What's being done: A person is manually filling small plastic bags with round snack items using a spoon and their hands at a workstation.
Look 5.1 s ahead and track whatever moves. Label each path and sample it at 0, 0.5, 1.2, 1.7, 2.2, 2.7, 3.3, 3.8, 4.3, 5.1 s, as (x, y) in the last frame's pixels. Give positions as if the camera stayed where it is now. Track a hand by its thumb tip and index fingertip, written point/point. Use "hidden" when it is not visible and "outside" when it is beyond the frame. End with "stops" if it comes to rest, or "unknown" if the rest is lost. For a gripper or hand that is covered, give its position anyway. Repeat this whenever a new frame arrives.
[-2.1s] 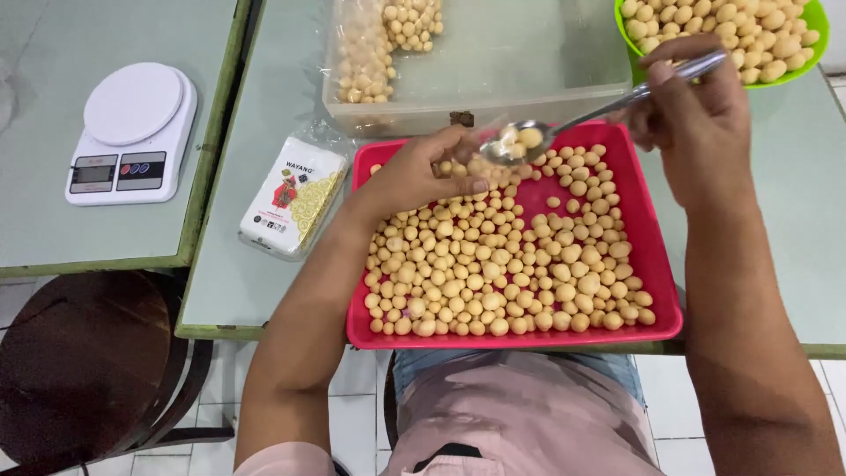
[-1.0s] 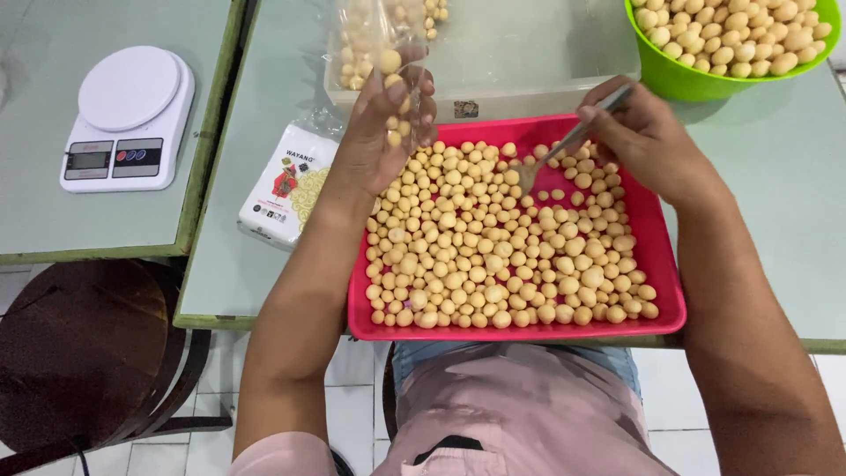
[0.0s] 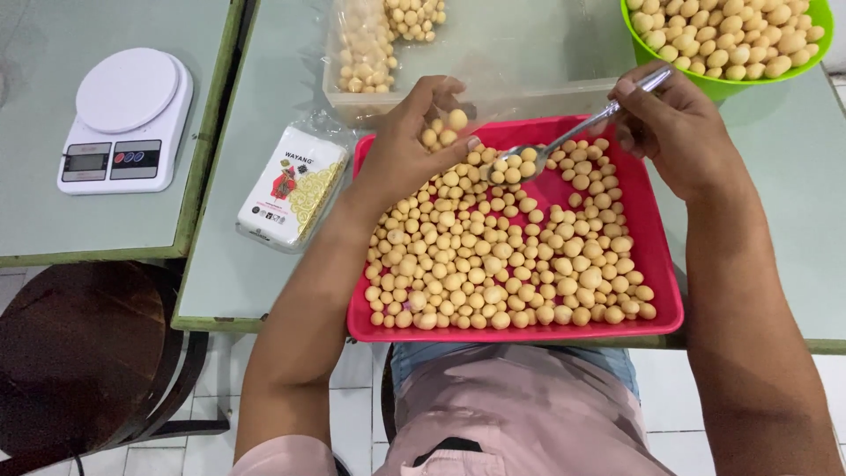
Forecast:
metal spoon: (578, 128) (595, 114) (603, 108) (609, 107) (596, 121) (599, 118) (618, 113) (560, 138) (572, 130) (630, 98)
small clear plastic bag of round snacks: (456, 114) (457, 115) (457, 116) (457, 116) (458, 115) (458, 116) (456, 116) (458, 117) (457, 117) (482, 156)
left hand: (476, 143)/(464, 93) (475, 142)/(459, 89) (476, 145)/(461, 90) (474, 144)/(462, 91) (473, 145)/(461, 91) (474, 146)/(462, 92) (471, 146)/(461, 93) (474, 145)/(460, 91) (473, 146)/(460, 94) (482, 190)/(487, 144)
right hand: (622, 86)/(623, 96) (638, 75)/(639, 89) (648, 68)/(654, 80) (657, 68)/(661, 76) (632, 81)/(636, 88) (633, 80)/(639, 89) (658, 71)/(662, 80) (590, 102)/(592, 108) (609, 92)/(609, 99) (690, 54)/(695, 65)

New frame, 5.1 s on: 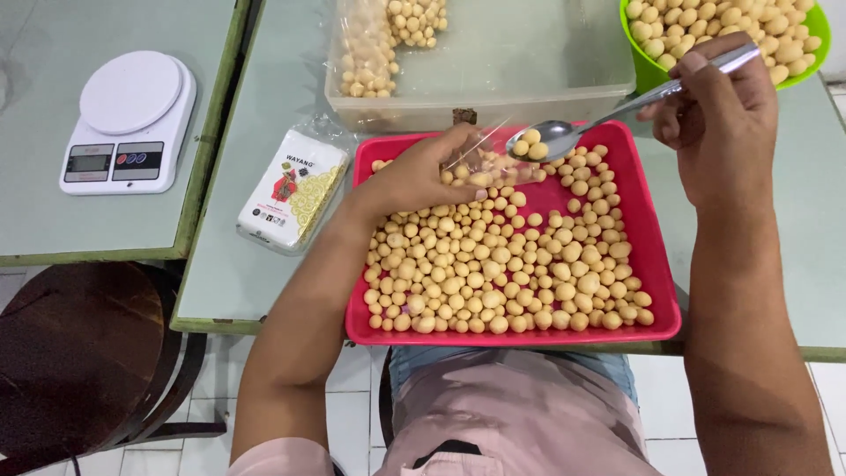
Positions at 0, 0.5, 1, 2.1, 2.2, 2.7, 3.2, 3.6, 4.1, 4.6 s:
metal spoon: (629, 106) (650, 102) (580, 105) (538, 167) (542, 164) (572, 137) (590, 128) (592, 125) (668, 99) (649, 96)
small clear plastic bag of round snacks: (482, 161) (481, 159) (485, 157) (392, 96) (395, 96) (414, 102) (417, 106) (422, 108) (471, 151) (475, 161)
left hand: (483, 196)/(488, 150) (479, 192)/(485, 149) (479, 191)/(484, 144) (414, 105)/(411, 58) (420, 113)/(415, 52) (443, 144)/(428, 79) (444, 145)/(439, 86) (453, 153)/(443, 93) (464, 194)/(484, 137) (468, 199)/(492, 165)
right hand: (689, 64)/(694, 74) (712, 57)/(717, 70) (642, 91)/(635, 96) (565, 132)/(564, 143) (574, 126)/(574, 136) (614, 99)/(615, 111) (633, 90)/(632, 105) (636, 85)/(642, 99) (740, 52)/(739, 65) (716, 51)/(710, 67)

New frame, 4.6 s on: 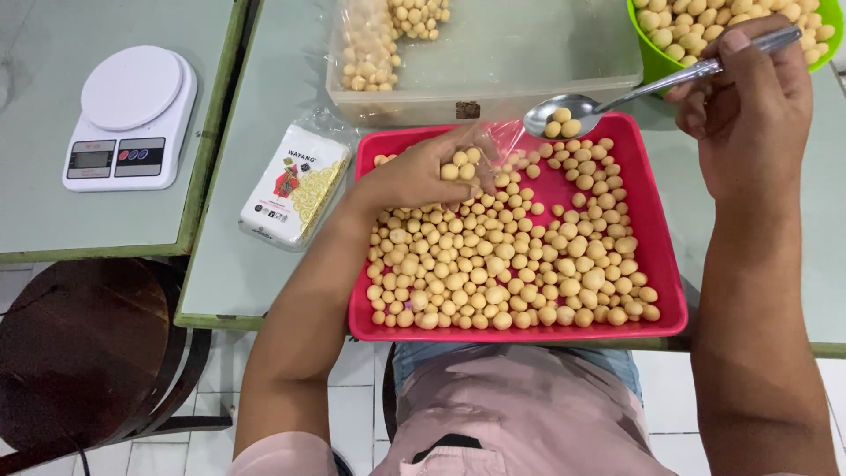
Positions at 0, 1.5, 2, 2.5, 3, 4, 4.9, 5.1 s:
metal spoon: (658, 86) (601, 100) (588, 125) (569, 162) (592, 161) (642, 115) (554, 150) (573, 127)
small clear plastic bag of round snacks: (478, 155) (410, 77) (453, 100) (483, 120) (484, 127) (477, 139) (459, 120) (460, 119)
left hand: (472, 193)/(496, 158) (452, 115)/(434, 61) (481, 147)/(463, 85) (499, 169)/(503, 122) (497, 184)/(496, 117) (490, 168)/(479, 138) (478, 143)/(460, 110) (478, 141)/(458, 111)
right hand: (729, 38)/(723, 55) (653, 68)/(640, 79) (629, 84)/(609, 102) (530, 184)/(528, 159) (579, 134)/(576, 134) (699, 47)/(669, 66) (590, 115)/(590, 122) (622, 92)/(624, 104)

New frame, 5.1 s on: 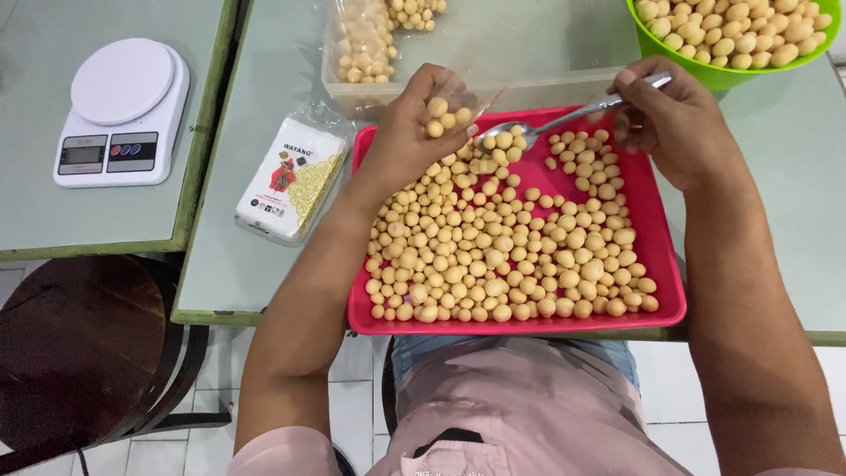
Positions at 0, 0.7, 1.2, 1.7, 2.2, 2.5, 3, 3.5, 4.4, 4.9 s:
metal spoon: (571, 116) (606, 101) (650, 72) (629, 83) (531, 168) (529, 174) (572, 125) (581, 112) (618, 100) (652, 79)
small clear plastic bag of round snacks: (457, 108) (462, 105) (483, 140) (459, 105) (443, 96) (441, 97) (442, 97) (443, 97) (460, 110) (480, 145)
left hand: (475, 130)/(456, 100) (476, 132)/(456, 104) (480, 179)/(479, 139) (475, 140)/(473, 109) (470, 124)/(461, 94) (469, 125)/(462, 96) (468, 126)/(462, 95) (469, 127)/(461, 96) (479, 142)/(469, 115) (482, 180)/(476, 143)
right hand: (619, 80)/(622, 92) (666, 60)/(668, 71) (740, 15)/(738, 40) (693, 40)/(688, 58) (553, 135)/(553, 145) (558, 132)/(561, 150) (624, 80)/(617, 99) (637, 70)/(632, 88) (687, 53)/(687, 66) (753, 12)/(735, 41)

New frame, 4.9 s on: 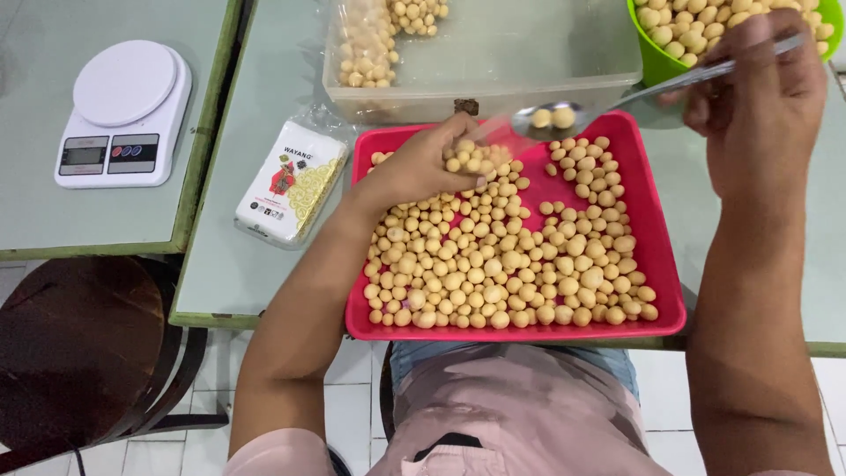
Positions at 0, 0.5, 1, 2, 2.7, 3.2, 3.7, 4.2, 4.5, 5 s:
metal spoon: (653, 90) (656, 41) (590, 119) (556, 139) (590, 119) (675, 79) (641, 72) (554, 162) (561, 162) (565, 165)
small clear plastic bag of round snacks: (481, 152) (461, 131) (434, 111) (435, 112) (449, 118) (478, 150) (457, 126) (442, 131) (448, 133) (474, 139)
left hand: (482, 187)/(477, 150) (476, 159)/(479, 123) (436, 91)/(448, 96) (463, 123)/(452, 108) (472, 143)/(462, 118) (482, 186)/(491, 136) (472, 139)/(474, 106) (447, 102)/(468, 112) (457, 111)/(468, 112) (468, 126)/(495, 118)
right hand: (754, 26)/(737, 54) (765, 19)/(724, 36) (639, 71)/(629, 94) (596, 97)/(592, 113) (651, 71)/(642, 85) (779, 12)/(747, 50) (720, 36)/(706, 57) (622, 144)/(635, 148) (627, 141)/(637, 143) (532, 176)/(517, 135)

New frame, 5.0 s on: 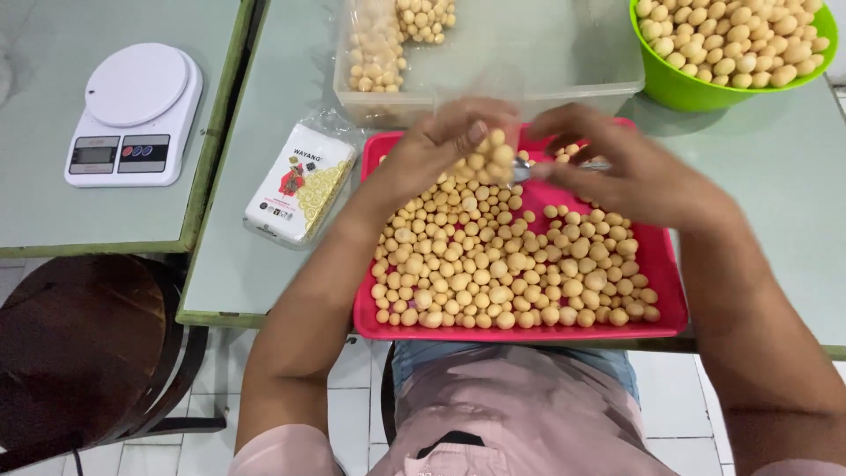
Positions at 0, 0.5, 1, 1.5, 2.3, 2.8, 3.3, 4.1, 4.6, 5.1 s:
metal spoon: (572, 168) (572, 168) (572, 168) (572, 168) (572, 168) (572, 168) (569, 164) (605, 125) (573, 139) (594, 126)
small clear plastic bag of round snacks: (486, 140) (517, 142) (510, 146) (506, 150) (507, 158) (495, 153) (488, 143) (475, 123) (479, 124) (481, 128)
left hand: (481, 127)/(507, 120) (510, 176)/(516, 120) (502, 165)/(505, 128) (493, 140)/(495, 136) (496, 133)/(506, 116) (495, 144)/(513, 130) (492, 150)/(497, 128) (478, 127)/(471, 113) (481, 133)/(478, 109) (483, 134)/(480, 110)
right hand: (541, 177)/(527, 138) (525, 162)/(506, 149) (532, 158)/(514, 132) (527, 134)/(508, 129) (539, 134)/(529, 130) (562, 166)/(552, 144) (594, 168)/(600, 164) (632, 90)/(636, 86) (600, 107)/(604, 108) (627, 93)/(632, 97)

